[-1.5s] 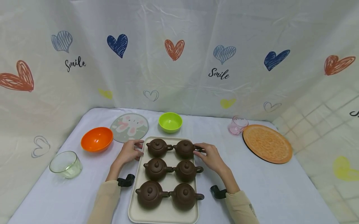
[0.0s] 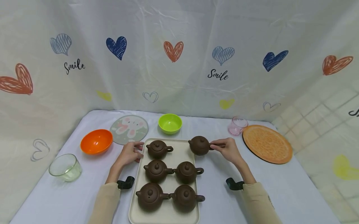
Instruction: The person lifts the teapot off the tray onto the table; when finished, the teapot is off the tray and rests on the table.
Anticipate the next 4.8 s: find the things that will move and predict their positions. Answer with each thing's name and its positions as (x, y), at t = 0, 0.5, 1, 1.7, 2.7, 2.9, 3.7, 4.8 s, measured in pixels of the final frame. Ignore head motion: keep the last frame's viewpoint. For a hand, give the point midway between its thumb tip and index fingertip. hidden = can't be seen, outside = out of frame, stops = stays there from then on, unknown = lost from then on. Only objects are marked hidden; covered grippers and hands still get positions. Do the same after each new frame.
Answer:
small brown clay teapot: (199, 145) (232, 148) (240, 151) stops
small brown clay teapot: (158, 149) (158, 149) (158, 149) (158, 149) (158, 149) (158, 150) (157, 150) (195, 139)
right hand: (216, 146) (249, 149) (256, 152) (250, 140) (173, 146) (172, 149) (172, 152) (211, 139)

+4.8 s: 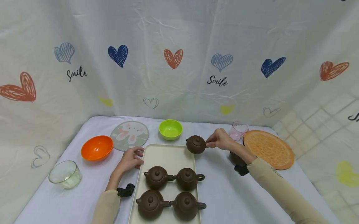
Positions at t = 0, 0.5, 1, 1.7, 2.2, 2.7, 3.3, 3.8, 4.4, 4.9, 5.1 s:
small brown clay teapot: (196, 144) (206, 149) stops
brown clay teapot: (187, 179) (187, 179) (187, 179) (187, 179) (187, 179) (186, 178) (187, 178) (216, 168) (244, 172) (245, 175) (245, 176)
right hand: (211, 145) (221, 150) (220, 150) (211, 145) (202, 167) (201, 178) (202, 178) (233, 168) (261, 173) stops

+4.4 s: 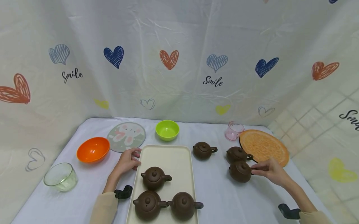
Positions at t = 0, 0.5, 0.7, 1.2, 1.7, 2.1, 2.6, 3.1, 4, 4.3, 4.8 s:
brown clay teapot: (154, 178) (154, 178) (154, 178) (154, 178) (154, 178) (154, 178) (154, 178) (153, 178) (165, 175) (184, 170) (203, 168)
right hand: (257, 172) (257, 173) (257, 173) (244, 158) (194, 163) (173, 173) (170, 180) (170, 180) (181, 173) (200, 169) (219, 168)

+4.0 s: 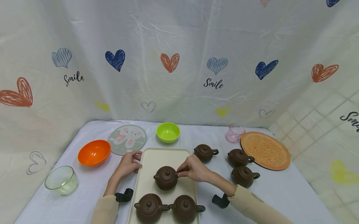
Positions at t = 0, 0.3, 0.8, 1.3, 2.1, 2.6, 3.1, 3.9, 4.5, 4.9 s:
brown clay teapot: (166, 177) (185, 172) (204, 171) stops
right hand: (182, 175) (201, 171) (220, 170) (222, 170) (222, 170) (216, 166) (206, 179) (198, 201) (199, 206) (200, 210)

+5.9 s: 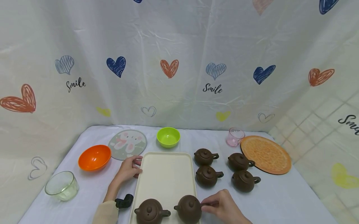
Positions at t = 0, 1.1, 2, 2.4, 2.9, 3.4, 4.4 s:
round brown clay teapot: (189, 209) (227, 201) (248, 204) stops
right hand: (205, 208) (245, 200) (266, 204) (267, 206) (266, 205) (249, 188) (181, 197)

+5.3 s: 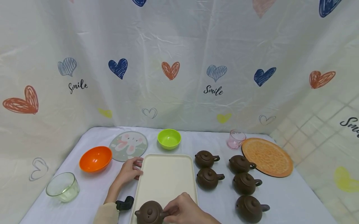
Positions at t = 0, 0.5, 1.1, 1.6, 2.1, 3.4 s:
round brown clay teapot: (150, 214) (150, 214) (151, 214) (162, 209) (178, 207) (208, 209)
right hand: (168, 218) (166, 218) (168, 215) (179, 209) (195, 206) (226, 211)

